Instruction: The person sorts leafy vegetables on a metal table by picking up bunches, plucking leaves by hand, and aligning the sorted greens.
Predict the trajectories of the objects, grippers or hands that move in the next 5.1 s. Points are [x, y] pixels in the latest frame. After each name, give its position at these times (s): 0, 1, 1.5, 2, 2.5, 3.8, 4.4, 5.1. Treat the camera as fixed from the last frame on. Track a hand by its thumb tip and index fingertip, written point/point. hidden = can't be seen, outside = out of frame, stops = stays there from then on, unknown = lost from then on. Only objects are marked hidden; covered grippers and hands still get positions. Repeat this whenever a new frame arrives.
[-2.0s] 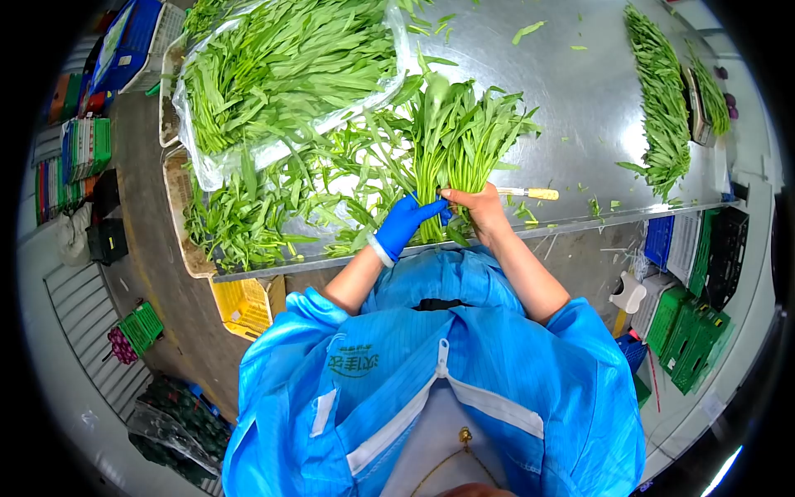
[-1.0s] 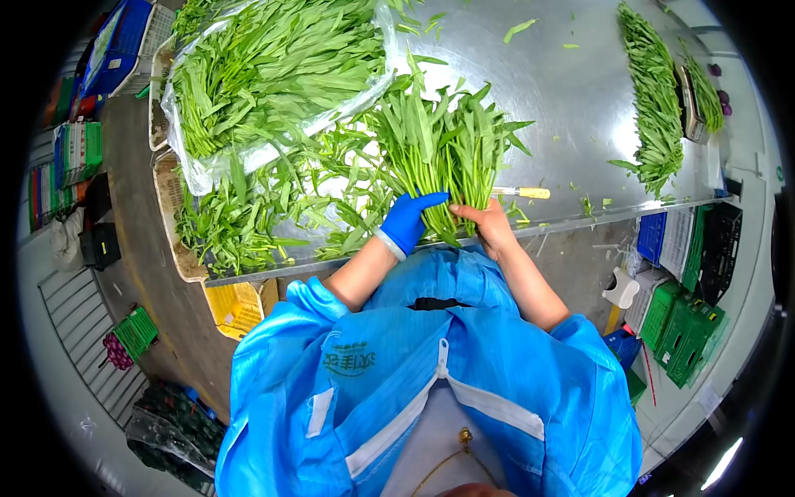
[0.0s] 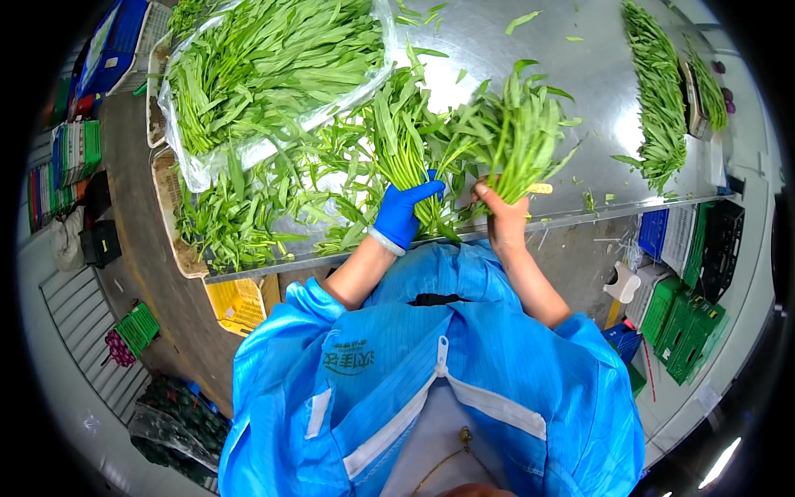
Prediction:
bunch of water spinach: [460, 147] [449, 144] [412, 145] [443, 151] [409, 151] [432, 167] [515, 118] [625, 160]
left hand: [436, 186]/[431, 173] [441, 190]/[438, 179] [423, 195]/[425, 172] [431, 196]/[437, 186] [422, 201]/[425, 188] [432, 217]/[432, 200] [527, 198]/[565, 182] [656, 188]/[672, 148]
right hand: [482, 186]/[486, 180] [463, 190]/[465, 181] [514, 164]/[513, 156] [438, 211]/[443, 199] [482, 183]/[484, 176] [423, 244]/[418, 212] [540, 222]/[531, 211] [658, 166]/[660, 144]

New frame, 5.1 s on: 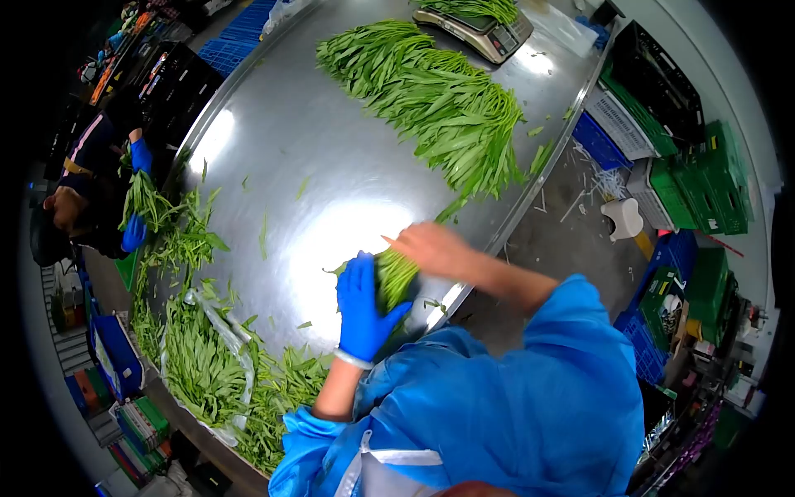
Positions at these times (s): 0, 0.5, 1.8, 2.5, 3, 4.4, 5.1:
bunch of water spinach: [390, 276] [488, 150] hidden hidden hidden hidden hidden
bunch of water spinach: hidden hidden hidden [186, 422] [183, 410] [198, 414] [226, 450]
left hand: [404, 304]/[370, 257] [382, 294]/[364, 268] [294, 399]/[281, 391] [203, 429]/[195, 436] [197, 419]/[189, 421] [221, 428]/[214, 422] [236, 449]/[215, 432]
right hand: [413, 250]/[385, 238] [532, 124]/[508, 105] [349, 344]/[329, 330] [222, 434]/[210, 432] [241, 428]/[234, 425] [236, 431]/[234, 421] [223, 411]/[213, 392]

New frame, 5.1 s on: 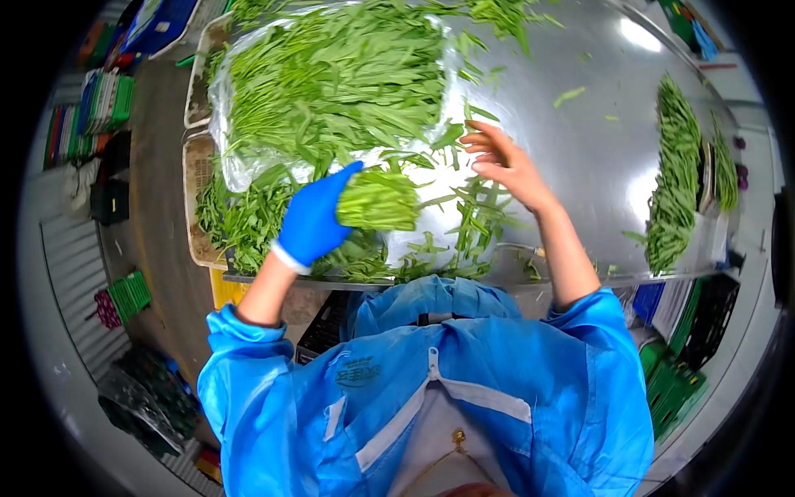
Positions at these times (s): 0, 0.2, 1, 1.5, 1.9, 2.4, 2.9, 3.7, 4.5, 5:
bunch of water spinach: [370, 209] [359, 254] [412, 279] [381, 280] [442, 269] [432, 283] [415, 268] [438, 253] [476, 252] [459, 252]
small knife with yellow handle: [527, 248] [515, 248] [455, 268] [478, 259] [431, 270] stops
left hand: [347, 216]/[363, 164] [367, 239]/[376, 182] [428, 259]/[431, 238] [373, 238]/[372, 219] [393, 246]/[383, 207] [406, 240]/[403, 213] [384, 231]/[388, 199] [386, 228]/[403, 216] [332, 229]/[334, 216] [380, 241]/[394, 239]
right hand: [474, 166]/[469, 128] [530, 238]/[530, 229] [467, 265]/[461, 249] [488, 270]/[485, 256] [552, 216]/[557, 190] [463, 342]/[445, 286] [441, 324]/[433, 268] [481, 279]/[473, 250] [514, 300]/[518, 262] [501, 289]/[505, 257]

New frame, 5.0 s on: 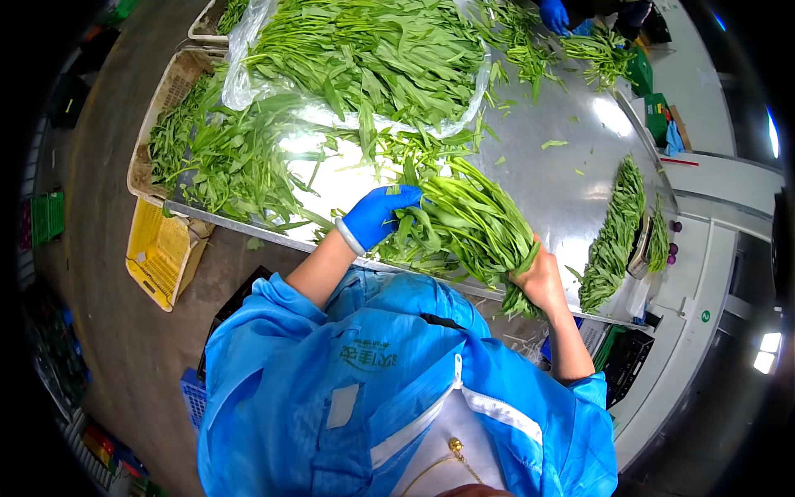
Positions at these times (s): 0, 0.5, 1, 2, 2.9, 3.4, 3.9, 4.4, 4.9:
bunch of water spinach: [482, 224] [472, 226] [457, 233] [455, 242] [462, 243] [456, 254] [477, 251] [477, 239] [476, 220]
left hand: [413, 192]/[421, 197] [349, 152]/[360, 151] [399, 152]/[407, 142] [424, 198]/[440, 192] [340, 159]/[355, 150] [426, 211]/[437, 206] [364, 174]/[378, 159] [404, 177]/[415, 163] [376, 172]/[378, 169]
right hand: [511, 265]/[519, 237] [518, 274]/[515, 227] [515, 277]/[503, 223] [507, 281]/[504, 230] [508, 289]/[510, 238] [501, 294]/[501, 242] [515, 299]/[519, 249] [504, 292]/[512, 248] [496, 274]/[506, 238]

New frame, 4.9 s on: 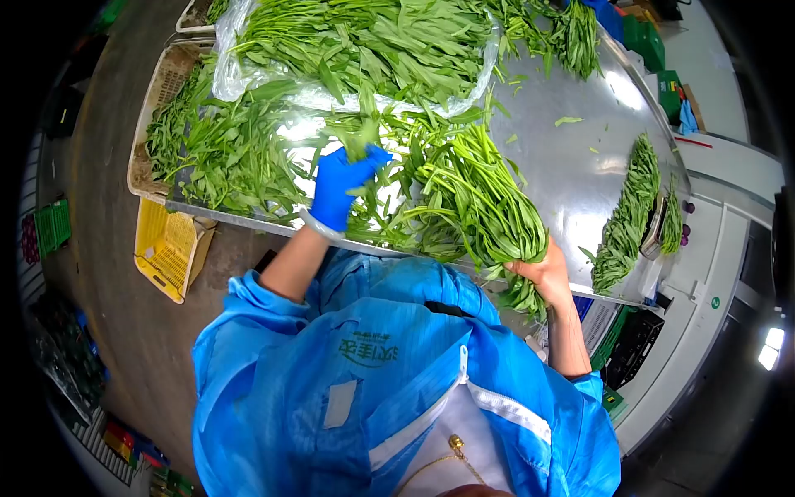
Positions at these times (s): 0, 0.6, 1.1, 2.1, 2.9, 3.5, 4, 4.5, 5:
bunch of water spinach: [487, 209] [485, 205] [477, 215] [466, 227] [473, 231] [454, 255] [450, 276] [456, 264] [453, 260]
left hand: [377, 161]/[379, 157] [364, 147]/[375, 144] [394, 153]/[384, 142] [398, 160]/[409, 151] [428, 205]/[414, 188] [412, 192]/[424, 186] [431, 254]/[446, 234] [356, 167]/[365, 160] [420, 205]/[433, 213]
right hand: [508, 266]/[518, 227] [508, 260]/[513, 223] [504, 267]/[504, 237] [501, 295]/[495, 249] [496, 282]/[504, 231] [519, 283]/[488, 264] [516, 290]/[484, 274] [522, 284]/[497, 271] [514, 284]/[495, 250]

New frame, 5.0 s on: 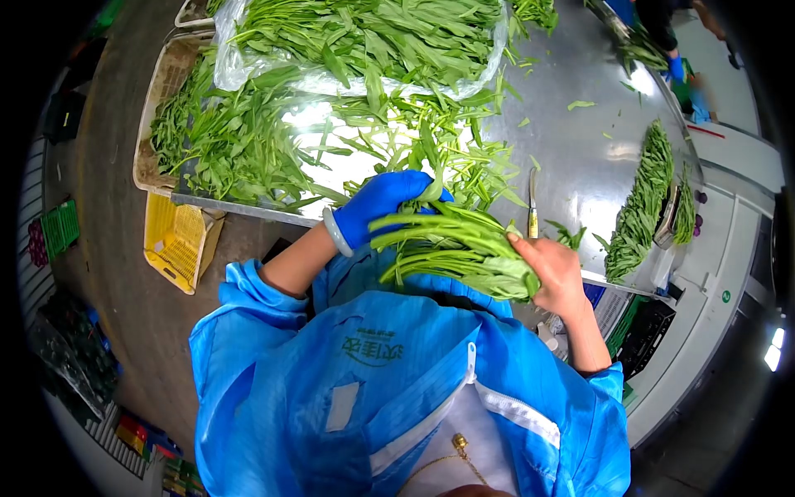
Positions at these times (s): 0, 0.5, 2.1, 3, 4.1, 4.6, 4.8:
bunch of water spinach: [466, 248] [482, 211] [480, 218] [489, 198] [497, 190] [510, 196] [520, 183]
left hand: [431, 191]/[445, 199] [387, 193]/[402, 181] [364, 141]/[377, 136] [424, 156]/[431, 124] [372, 113]/[369, 88] [364, 111]/[366, 87] [355, 141]/[351, 127]
right hand: [529, 274]/[510, 238] [524, 282]/[517, 229] [518, 282]/[514, 234] [524, 259]/[516, 220] [527, 256]/[514, 223] [537, 266]/[526, 224] [544, 247]/[529, 219]

